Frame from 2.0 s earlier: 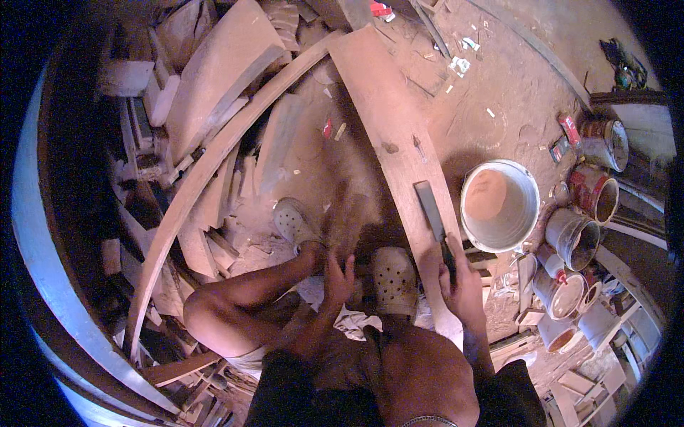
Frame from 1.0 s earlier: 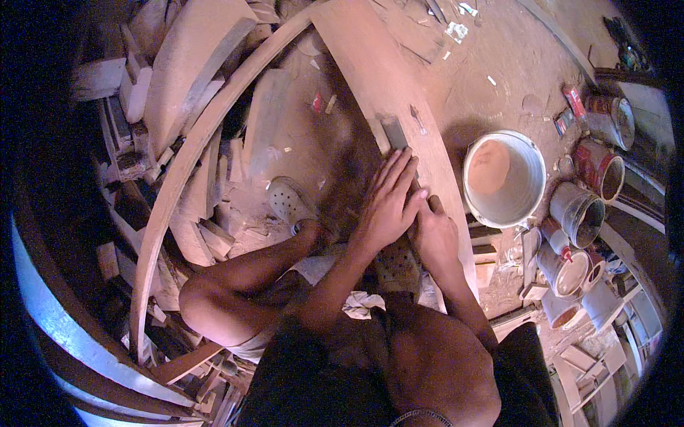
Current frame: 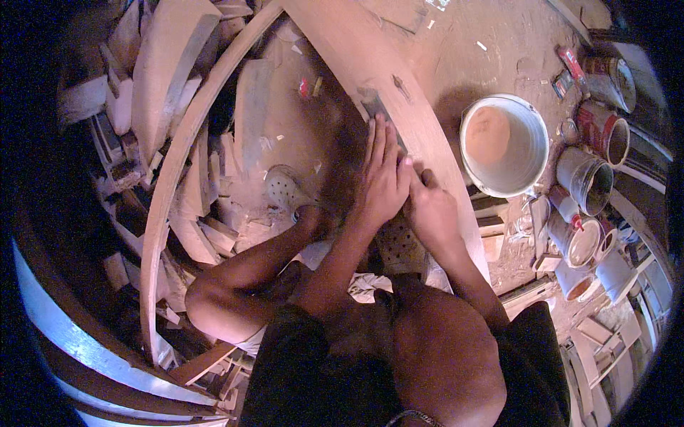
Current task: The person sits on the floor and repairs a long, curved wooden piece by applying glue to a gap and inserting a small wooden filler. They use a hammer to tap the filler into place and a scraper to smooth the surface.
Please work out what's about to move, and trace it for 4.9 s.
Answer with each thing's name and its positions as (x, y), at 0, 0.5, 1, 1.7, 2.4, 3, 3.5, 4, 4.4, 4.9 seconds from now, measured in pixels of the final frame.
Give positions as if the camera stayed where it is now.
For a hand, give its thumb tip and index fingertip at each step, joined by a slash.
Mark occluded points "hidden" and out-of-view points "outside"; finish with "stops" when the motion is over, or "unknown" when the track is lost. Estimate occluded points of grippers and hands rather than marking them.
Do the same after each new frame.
wide steel chisel with dark handle: (397, 151) (397, 141) (396, 151) (400, 150) (403, 151) (402, 121) (429, 182) stops
left hand: (404, 164)/(387, 127) (402, 152)/(384, 119) (404, 158)/(385, 125) (415, 165)/(395, 131) (415, 165)/(395, 133) (399, 117)/(377, 92) (344, 172)/(353, 173) (334, 149)/(336, 147) (327, 176)/(335, 175) (336, 193)/(342, 189)
right hand: (413, 194)/(409, 167) (408, 186)/(403, 159) (410, 188)/(406, 163) (416, 197)/(418, 167) (416, 200)/(418, 170) (414, 151)/(414, 126) (437, 212)/(448, 192) (520, 229)/(517, 236) (516, 190)/(520, 189) (535, 187)/(537, 190)

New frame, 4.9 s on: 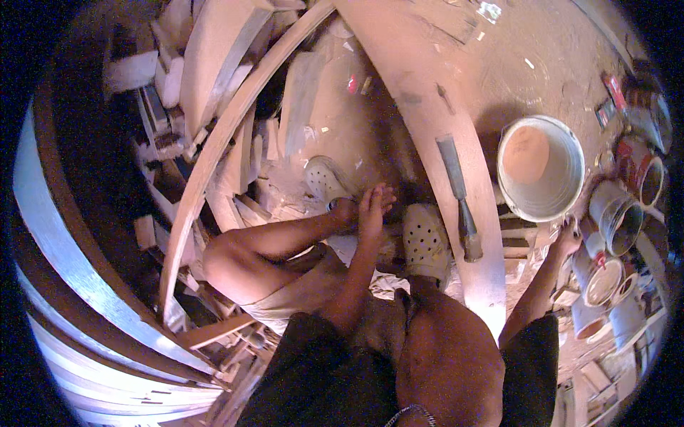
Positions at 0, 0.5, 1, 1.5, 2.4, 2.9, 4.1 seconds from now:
small white glue bottle: (572, 225) (566, 147) (453, 126) (442, 112) stops
right hand: (572, 217)/(573, 220) (554, 148)/(557, 140) (449, 134)/(457, 130) (435, 113)/(447, 114) stops

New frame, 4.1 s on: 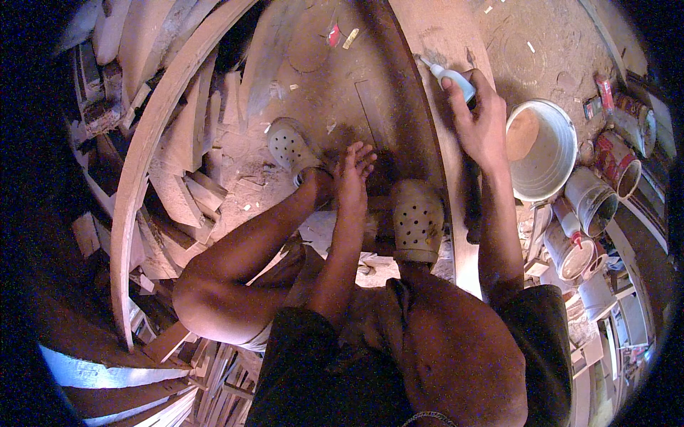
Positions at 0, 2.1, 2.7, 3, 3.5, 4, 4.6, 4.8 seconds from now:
wide steel chisel with dark handle: (472, 178) (472, 178) (472, 178) (472, 178) (472, 178) (472, 178) (472, 160) (473, 161)
small white glue bottle: (454, 82) (455, 93) (455, 92) (454, 92) (441, 118) (344, 133) (339, 122) (339, 124)
left hand: (349, 148)/(360, 144) (349, 148)/(360, 145) (350, 147)/(361, 144) (350, 147)/(361, 144) (358, 142)/(369, 133) (341, 139)/(345, 133) (348, 123)/(342, 115) (348, 124)/(343, 114)
right hand: (450, 82)/(459, 81) (450, 90)/(466, 100) (450, 90)/(465, 99) (448, 89)/(461, 97) (444, 122)/(440, 123) (425, 172)/(441, 150) (465, 209)/(472, 173) (464, 205)/(470, 167)

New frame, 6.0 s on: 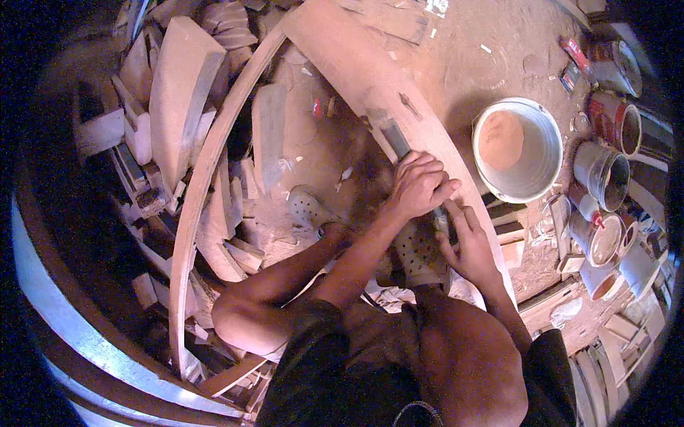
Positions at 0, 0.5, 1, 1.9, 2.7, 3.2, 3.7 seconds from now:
wide steel chisel with dark handle: (417, 174) (422, 172) (427, 165) (420, 173) (421, 177) (414, 173) (410, 171)
left hand: (457, 185)/(440, 183) (460, 158)/(455, 147) (460, 136)/(451, 103) (459, 133)/(446, 97) (457, 125)/(442, 93) (450, 126)/(436, 95) (450, 117)/(431, 83)
right hand: (441, 234)/(449, 198) (445, 231)/(444, 197) (446, 215)/(446, 189) (445, 221)/(438, 190) (444, 224)/(437, 191) (439, 218)/(430, 185) (439, 213)/(428, 177)

